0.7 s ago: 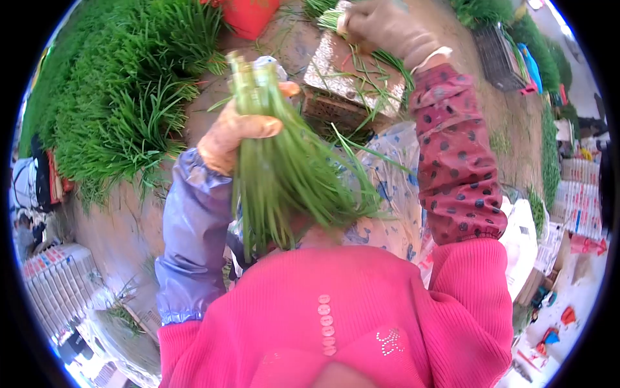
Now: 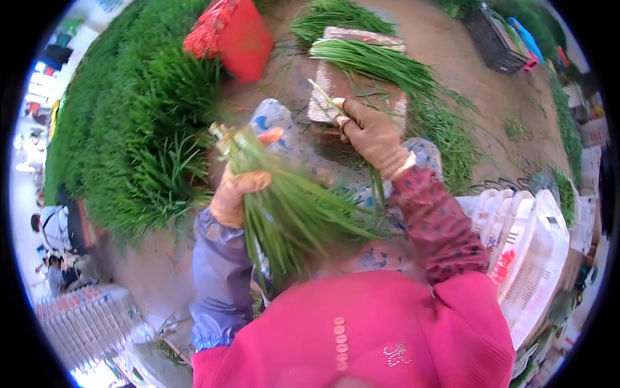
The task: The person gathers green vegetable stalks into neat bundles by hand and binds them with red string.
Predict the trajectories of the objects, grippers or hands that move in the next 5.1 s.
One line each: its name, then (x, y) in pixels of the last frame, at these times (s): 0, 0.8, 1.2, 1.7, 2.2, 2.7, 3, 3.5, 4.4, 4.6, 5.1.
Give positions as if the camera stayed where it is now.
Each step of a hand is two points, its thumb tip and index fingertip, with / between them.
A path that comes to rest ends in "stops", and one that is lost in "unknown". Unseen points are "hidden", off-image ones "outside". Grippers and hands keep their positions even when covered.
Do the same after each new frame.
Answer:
large bunch of green chives: (276, 199) (201, 165) (159, 111) (198, 59) (278, 50) (302, 74) (309, 74) (275, 114) (244, 157) (251, 161) (277, 145)
left hand: (262, 181)/(272, 135) (131, 126)/(120, 111) (120, 72)/(103, 57) (171, 23)/(161, 12) (209, 104)/(236, 87) (241, 125)/(240, 102) (212, 133)/(218, 134) (244, 155)/(236, 151) (218, 186)/(209, 173) (224, 182)/(221, 174) (210, 231)/(199, 215)
right hand: (341, 122)/(338, 109) (321, 177)/(317, 171) (244, 100)/(239, 29) (231, 100)/(233, 36) (314, 74)/(312, 28) (340, 95)/(336, 51) (345, 106)/(340, 54) (317, 134)/(294, 88) (278, 170)/(262, 134) (287, 169)/(269, 139) (309, 167)/(302, 136)

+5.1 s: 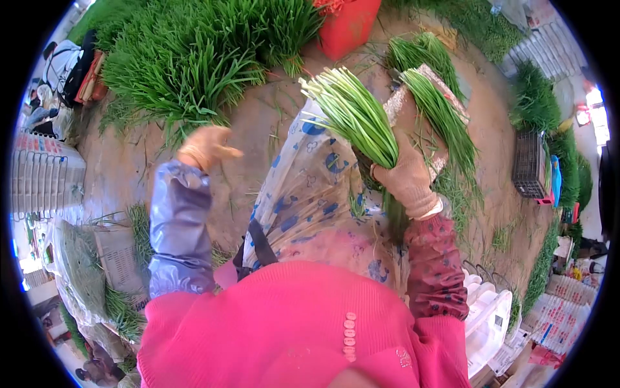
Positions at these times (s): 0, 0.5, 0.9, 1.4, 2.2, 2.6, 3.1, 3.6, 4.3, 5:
large bunch of green chives: (363, 126) (324, 133) (334, 168) (335, 186) (268, 65) (448, 86) (413, 57) (476, 206) (464, 95) (433, 94)
left hand: (233, 156)/(229, 134) (324, 126)/(338, 95) (334, 138)/(343, 111) (335, 151)/(351, 118) outside (503, 109)/(502, 48) (424, 54)/(399, 0) (411, 144)/(422, 126) (423, 170)/(428, 171) (385, 53)/(396, 32)
right hand: (377, 162)/(387, 135) (329, 184)/(353, 145) (372, 159)/(388, 123) (322, 115)/(313, 91) (404, 188)/(404, 164) (395, 127)/(457, 77) (413, 83)/(428, 65) (475, 222)/(484, 209) (471, 112)/(478, 95) (429, 105)/(440, 86)

